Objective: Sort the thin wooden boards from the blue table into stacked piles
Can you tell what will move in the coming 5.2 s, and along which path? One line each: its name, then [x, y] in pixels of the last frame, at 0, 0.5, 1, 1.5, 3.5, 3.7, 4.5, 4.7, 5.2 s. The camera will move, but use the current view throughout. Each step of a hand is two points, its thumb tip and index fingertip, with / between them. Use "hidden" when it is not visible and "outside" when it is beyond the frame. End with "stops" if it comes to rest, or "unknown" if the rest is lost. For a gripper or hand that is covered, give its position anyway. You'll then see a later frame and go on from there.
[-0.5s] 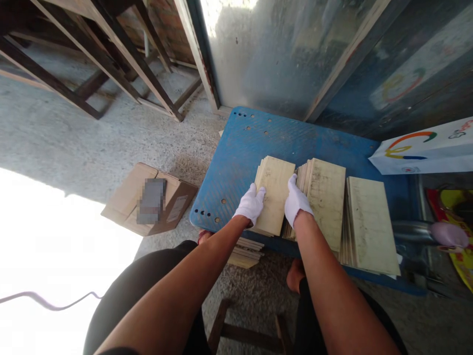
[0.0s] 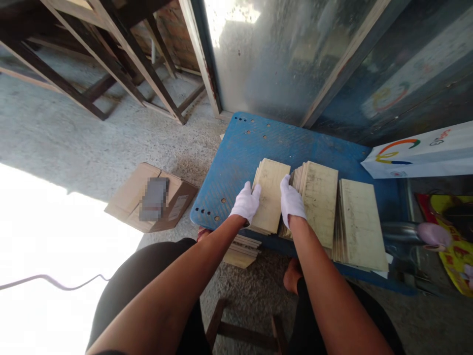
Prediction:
thin pale wooden board: [270, 195] [270, 225] stops
left hand: [260, 187]/[250, 183] [270, 259]/[277, 275] [269, 340]/[276, 335] outside/[298, 354] unknown

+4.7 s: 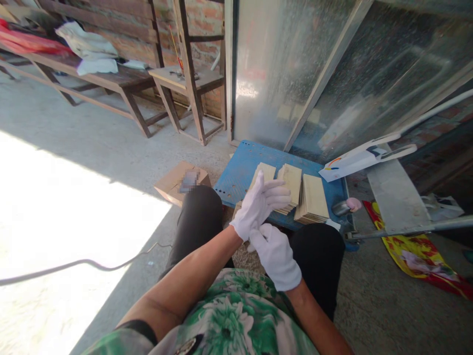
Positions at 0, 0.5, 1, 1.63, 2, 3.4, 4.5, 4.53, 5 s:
left hand: [259, 171]/[285, 184] [262, 172]/[281, 182] [263, 174]/[278, 184] [287, 229]/[282, 229] [299, 239]/[299, 244] [291, 263]/[290, 272] [244, 217]/[239, 216] stops
right hand: [251, 228]/[255, 243] [255, 222]/[257, 223] [256, 224]/[256, 230] [334, 202]/[294, 188] [334, 205]/[291, 187] [326, 195]/[287, 187] unknown

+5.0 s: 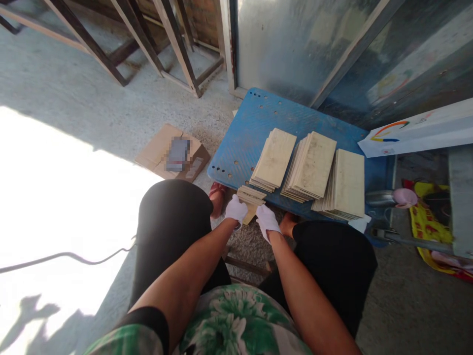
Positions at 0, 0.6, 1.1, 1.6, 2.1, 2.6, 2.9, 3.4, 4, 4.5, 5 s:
thin pale wooden board: [249, 212] [250, 219] [252, 228] [260, 228] [280, 194] [275, 153] [283, 151] [284, 151] [286, 151] [288, 150] [294, 151]
left hand: [245, 204]/[241, 200] [247, 215]/[245, 211] [247, 221]/[246, 220] [259, 205]/[260, 203] [270, 186]/[272, 195] [265, 145]/[262, 156] [272, 144]/[269, 154] [272, 143]/[268, 153] [267, 149]/[266, 154] [269, 150]/[265, 151] [250, 176]/[237, 170]

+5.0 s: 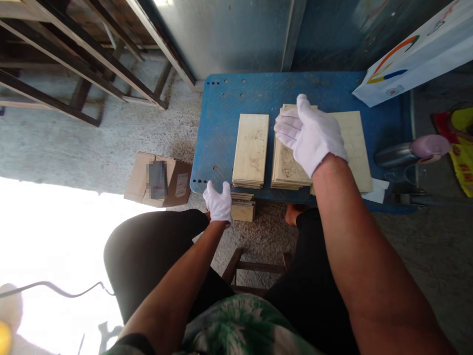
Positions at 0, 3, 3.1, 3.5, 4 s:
thin pale wooden board: [242, 212] [254, 154] [252, 152] [245, 155] [247, 152]
left hand: [227, 182]/[214, 179] [233, 139]/[239, 153] [230, 139]/[237, 151] [228, 143]/[235, 153] [232, 140]/[238, 149]
right hand: [301, 92]/[286, 113] [271, 123]/[265, 144] [282, 113]/[267, 133] [327, 92]/[295, 112] [329, 91]/[296, 109]

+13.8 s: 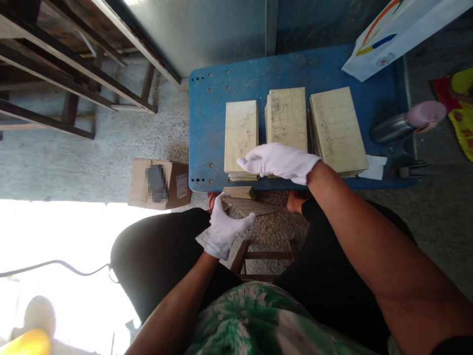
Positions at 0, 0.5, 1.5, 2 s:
thin pale wooden board: [230, 198] [214, 189] [244, 163] [235, 139]
right hand: [238, 168]/[246, 169] [225, 199]/[226, 196] unknown

